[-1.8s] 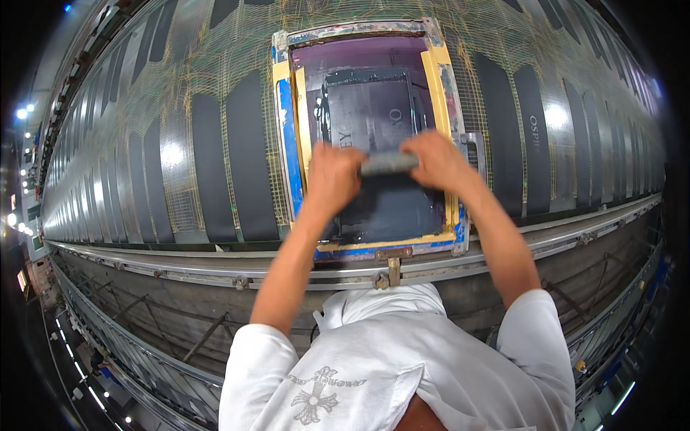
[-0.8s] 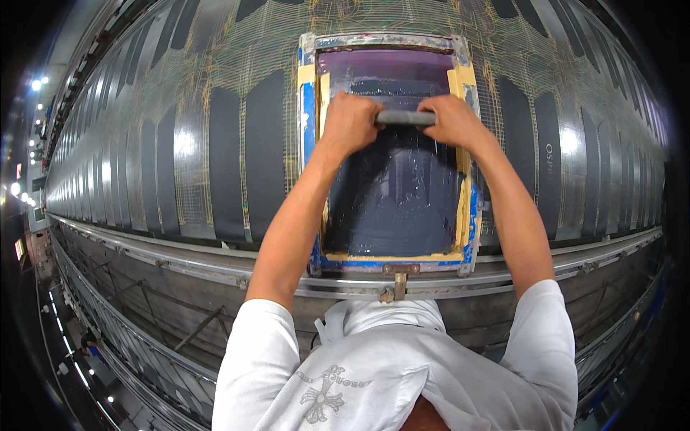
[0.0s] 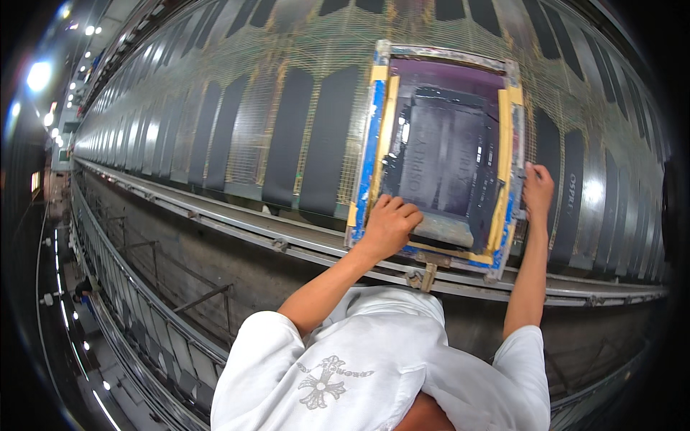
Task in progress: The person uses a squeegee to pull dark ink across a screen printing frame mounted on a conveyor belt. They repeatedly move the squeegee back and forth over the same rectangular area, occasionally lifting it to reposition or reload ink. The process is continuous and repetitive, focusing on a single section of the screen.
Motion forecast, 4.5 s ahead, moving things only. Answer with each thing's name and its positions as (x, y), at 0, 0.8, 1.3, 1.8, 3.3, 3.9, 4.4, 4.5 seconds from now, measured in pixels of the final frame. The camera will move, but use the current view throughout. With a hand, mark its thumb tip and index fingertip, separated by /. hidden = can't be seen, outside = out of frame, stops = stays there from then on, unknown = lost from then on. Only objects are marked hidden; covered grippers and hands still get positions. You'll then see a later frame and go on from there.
grey squeegee: (437, 228) (304, 217) (319, 110) (319, 121) (304, 197) (288, 192) (207, 191) (208, 195)
screen printing frame with blue and yellow tape: (442, 156) (324, 133) (324, 134) (324, 134) (324, 134) (309, 131) (226, 130) (228, 130)
left hand: (401, 226)/(417, 216) (281, 220)/(288, 209) (297, 117)/(304, 109) (299, 124)/(303, 120) (285, 202)/(289, 190) (263, 198)/(269, 186) (195, 196)/(197, 187) (197, 199)/(199, 190)
right hand: (525, 163)/(524, 169) (406, 133)/(412, 138) (346, 111)/(360, 105) (340, 131)/(338, 122) (318, 193)/(329, 177) (387, 122)/(393, 131) (273, 119)/(281, 124) (275, 119)/(283, 125)

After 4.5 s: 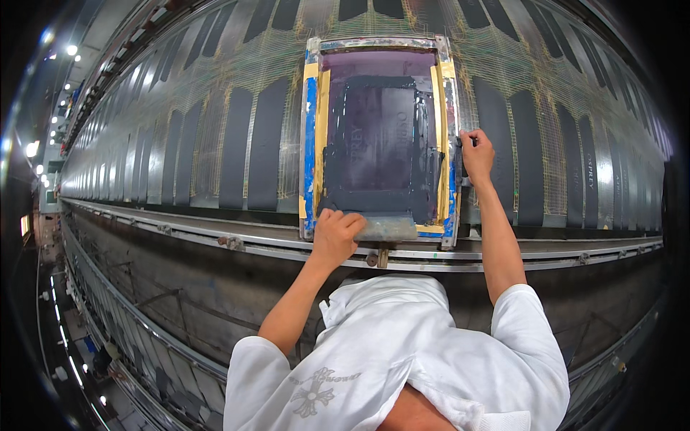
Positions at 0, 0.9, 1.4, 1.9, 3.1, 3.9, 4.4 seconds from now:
grey squeegee: (381, 228) (385, 100) (384, 203) (385, 90) (366, 207) (251, 214) (256, 122)
screen printing frame with blue and yellow tape: (381, 138) (380, 137) (380, 137) (380, 137) (367, 140) (260, 143) (257, 141)
left hand: (351, 237)/(363, 223) (366, 107)/(370, 101) (355, 206)/(367, 195) (370, 97)/(371, 87) (332, 214)/(342, 199) (233, 219)/(237, 209) (240, 127)/(241, 122)
right hand: (461, 131)/(466, 138) (404, 108)/(405, 101) (409, 211)/(405, 197) (403, 99)/(407, 92) (458, 129)/(462, 137) (330, 130)/(339, 134) (268, 114)/(283, 104)

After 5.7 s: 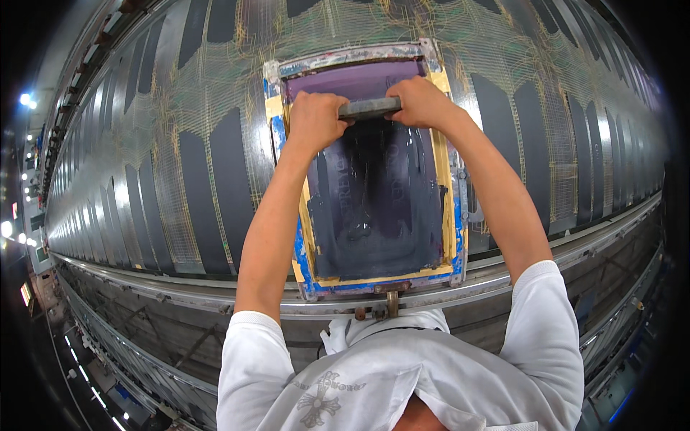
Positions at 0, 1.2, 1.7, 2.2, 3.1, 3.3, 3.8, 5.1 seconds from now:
grey squeegee: (368, 108) (370, 261) (235, 273) (229, 213) (239, 265) (232, 236) (223, 138) (197, 260)
screen printing frame with blue and yellow tape: (368, 168) (354, 175) (218, 199) (235, 186) (227, 193) (227, 193) (227, 193) (186, 199)
left hand: (349, 121)/(347, 106) (332, 269)/(341, 257) (219, 282)/(219, 274) (209, 221)/(212, 210) (222, 268)/(224, 261) (213, 240)/(215, 233) (208, 152)/(206, 143) (186, 269)/(183, 259)
right hand: (392, 115)/(393, 107) (466, 140)/(468, 152) (303, 164)/(315, 165) (295, 167)/(309, 163) (266, 268)/(253, 255) (257, 240)/(245, 226) (240, 142)/(241, 131) (245, 174)/(257, 174)

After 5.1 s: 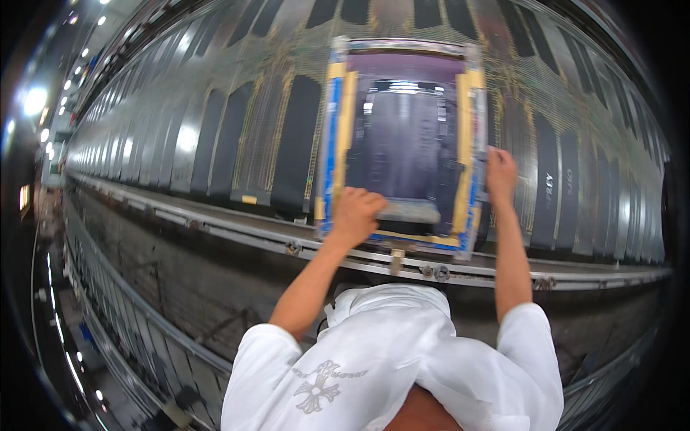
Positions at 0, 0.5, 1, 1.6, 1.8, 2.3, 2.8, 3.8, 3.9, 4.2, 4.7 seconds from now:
grey squeegee: (404, 210) (305, 219) (316, 159) (326, 110) (317, 192) (325, 114) (329, 107) (298, 199) (287, 195) (217, 196) (218, 193)
screen printing frame with blue and yellow tape: (405, 144) (324, 141) (329, 146) (316, 138) (316, 138) (316, 138) (316, 138) (302, 138) (291, 135) (225, 141) (234, 142)
left hand: (371, 219)/(384, 204) (279, 224)/(288, 212) (289, 163)/(300, 149) (307, 117)/(312, 110) (294, 196)/(302, 185) (305, 120)/(309, 113) (312, 113)/(314, 108) (276, 208)/(282, 195) (265, 205)/(271, 192) (205, 204)/(206, 194) (204, 198)/(208, 187)
right hand: (488, 148)/(486, 153) (400, 137)/(404, 142) (391, 141)/(399, 141) (345, 121)/(345, 112) (342, 198)/(337, 188) (345, 121)/(344, 113) (345, 115)/(348, 106) (388, 130)/(395, 138) (374, 130)/(380, 137) (283, 129)/(291, 133) (285, 134)/(293, 138)

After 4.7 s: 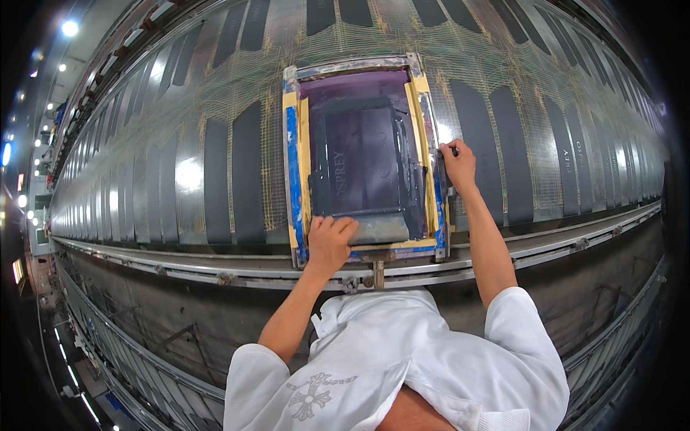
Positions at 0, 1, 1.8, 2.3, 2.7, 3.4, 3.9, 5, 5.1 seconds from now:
grey squeegee: (374, 230) (367, 126) (364, 91) (374, 225) (370, 159) (374, 224) (377, 233) (241, 233) (239, 202)
screen printing frame with blue and yellow tape: (364, 157) (365, 159) (365, 159) (365, 159) (365, 159) (365, 159) (366, 160) (255, 172) (262, 171)
left hand: (344, 240)/(356, 224) (337, 140)/(345, 122) (343, 102)/(342, 93) (347, 236)/(357, 221) (345, 168)/(351, 160) (347, 229)/(356, 214) (347, 244)/(356, 229) (223, 239)/(227, 227) (222, 213)/(226, 201)
right hand: (442, 145)/(447, 149) (390, 124)/(390, 104) (382, 96)/(384, 90) (406, 228)/(394, 217) (396, 161)/(394, 156) (404, 220)/(394, 207) (449, 144)/(453, 147) (314, 155)/(322, 157) (312, 158)/(321, 160)

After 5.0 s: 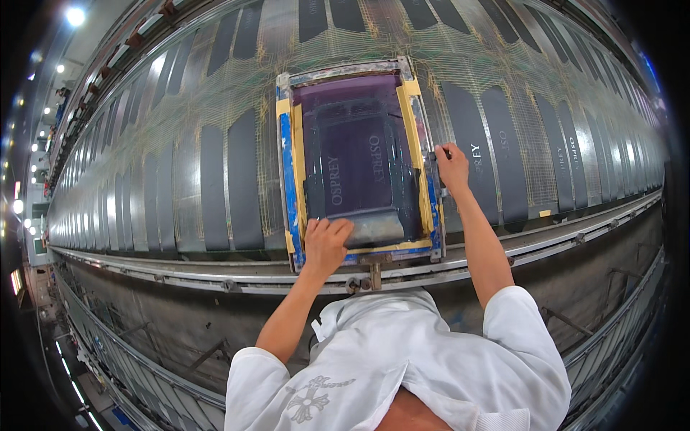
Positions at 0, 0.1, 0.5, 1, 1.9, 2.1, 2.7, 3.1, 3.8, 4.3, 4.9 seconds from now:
grey squeegee: (369, 230) (365, 194) (360, 128) (368, 228) (356, 113) (368, 165) (371, 234) (310, 229) (238, 238) (228, 152) (238, 245)
screen printing frame with blue and yellow tape: (359, 163) (359, 163) (357, 164) (357, 164) (357, 164) (357, 164) (358, 165) (307, 162) (242, 179) stops
left hand: (339, 240)/(351, 224) (337, 208)/(348, 193) (337, 141)/(339, 134) (340, 233)/(349, 219) (341, 126)/(339, 120) (344, 176)/(347, 171) (343, 247)/(350, 231) (285, 242)/(290, 229) (222, 248)/(224, 237) (218, 161)/(215, 156) (222, 252)/(224, 241)
right hand: (437, 148)/(441, 151) (437, 150)/(442, 153) (379, 132)/(381, 118) (397, 225)/(388, 213) (376, 120)/(376, 114) (390, 172)/(387, 164) (444, 143)/(449, 146) (394, 141)/(398, 147) (305, 160)/(314, 163) (234, 151)/(242, 138) (260, 252)/(251, 237)

